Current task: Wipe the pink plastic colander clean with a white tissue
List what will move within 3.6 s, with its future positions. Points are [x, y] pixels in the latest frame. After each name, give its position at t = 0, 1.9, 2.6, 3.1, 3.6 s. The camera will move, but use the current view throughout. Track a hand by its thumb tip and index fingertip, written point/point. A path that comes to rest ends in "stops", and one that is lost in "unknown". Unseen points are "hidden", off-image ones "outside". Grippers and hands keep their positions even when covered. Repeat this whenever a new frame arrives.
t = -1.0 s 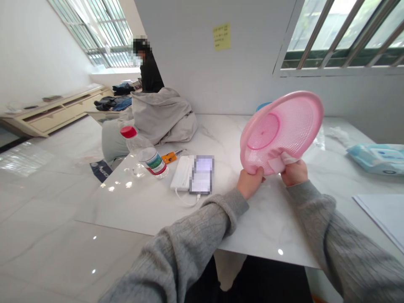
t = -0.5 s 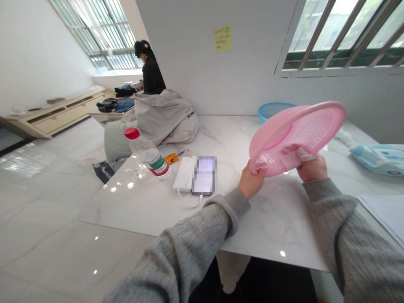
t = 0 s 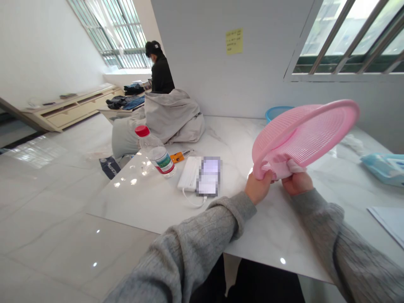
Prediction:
pink plastic colander: [303, 137] [303, 140] [300, 137] [293, 143] [291, 145]
white tissue: hidden [293, 167] [287, 169] [300, 165] [314, 162]
left hand: [276, 171]/[270, 164] [270, 172]/[271, 171] [281, 170]/[277, 166] [266, 165]/[262, 158] [268, 170]/[264, 162]

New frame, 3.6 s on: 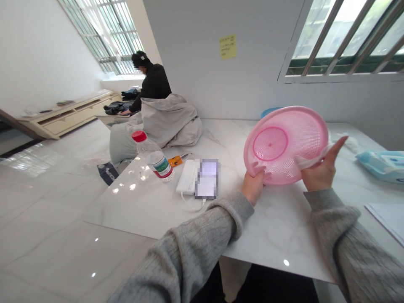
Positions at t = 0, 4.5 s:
right hand: [295, 158]/[331, 139] [320, 146]/[313, 161]

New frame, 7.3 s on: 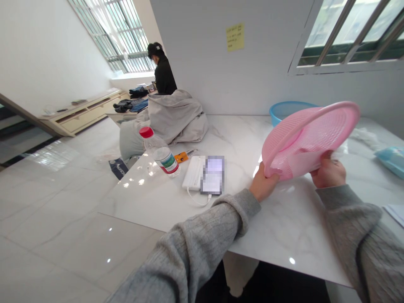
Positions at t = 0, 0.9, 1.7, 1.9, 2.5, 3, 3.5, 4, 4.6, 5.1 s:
pink plastic colander: [308, 138] [297, 134] [293, 132] [290, 131] [289, 129] [296, 133] [302, 135] [293, 134] [306, 136] [318, 134]
white tissue: [306, 161] [287, 161] [287, 165] [288, 164] [291, 163] [307, 162] [316, 168] [307, 161] [308, 164] [313, 161]
left hand: [282, 175]/[275, 161] [277, 169]/[270, 159] [275, 165]/[265, 155] [275, 166]/[266, 156] [273, 166]/[265, 155] [275, 170]/[268, 159] [274, 172]/[270, 161] [272, 170]/[268, 158] [275, 174]/[271, 161] [281, 171]/[274, 158]
right hand: [328, 147]/[317, 149] [299, 151]/[294, 152] [294, 153]/[289, 159] unknown

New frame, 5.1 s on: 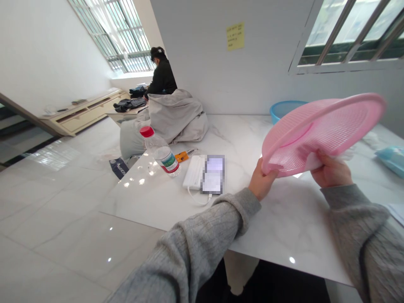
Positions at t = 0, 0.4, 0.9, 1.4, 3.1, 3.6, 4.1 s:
pink plastic colander: [319, 133] [314, 128] [316, 131] [324, 123] [307, 131] [317, 131] hidden
white tissue: [314, 161] [297, 165] [302, 162] [299, 164] [298, 171] [303, 174] hidden
left hand: [281, 170]/[275, 157] [288, 170]/[286, 170] [283, 169]/[283, 170] [295, 168]/[290, 166] [292, 175]/[290, 171] [295, 180]/[280, 184] [284, 179]/[275, 166]
right hand: [314, 151]/[321, 142] [296, 152]/[295, 149] [305, 150]/[306, 146] [303, 150]/[298, 149] [301, 153]/[297, 149] [311, 152]/[312, 148] unknown

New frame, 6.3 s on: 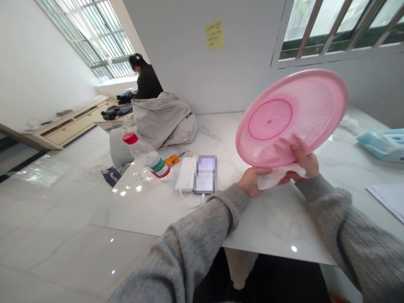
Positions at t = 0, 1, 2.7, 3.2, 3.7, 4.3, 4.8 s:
pink plastic colander: [292, 118] [300, 121] [302, 131] [302, 126] [301, 123] [300, 123] [292, 124]
white tissue: [278, 176] [267, 155] [265, 157] [263, 159] [265, 157] [264, 157] [259, 157]
left hand: [274, 169]/[284, 167] [274, 161]/[275, 153] [266, 156]/[268, 156] [270, 158]/[282, 172] [271, 161]/[283, 174] [270, 164]/[280, 174] [268, 163]/[279, 172]
right hand: [290, 144]/[291, 140] [278, 151]/[278, 147] [279, 150]/[277, 144] [279, 151]/[269, 150] unknown

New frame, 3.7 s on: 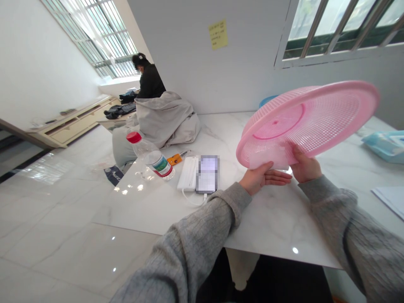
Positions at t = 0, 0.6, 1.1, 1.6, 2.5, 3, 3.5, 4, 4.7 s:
pink plastic colander: [306, 123] [304, 124] [296, 124] [277, 122] [302, 127] [305, 127] [301, 127] stops
left hand: [274, 161]/[286, 174] [273, 164]/[283, 175] [271, 163]/[283, 172] [270, 159]/[282, 168] [270, 159]/[277, 165] [267, 159]/[273, 165] [269, 160]/[269, 168] stops

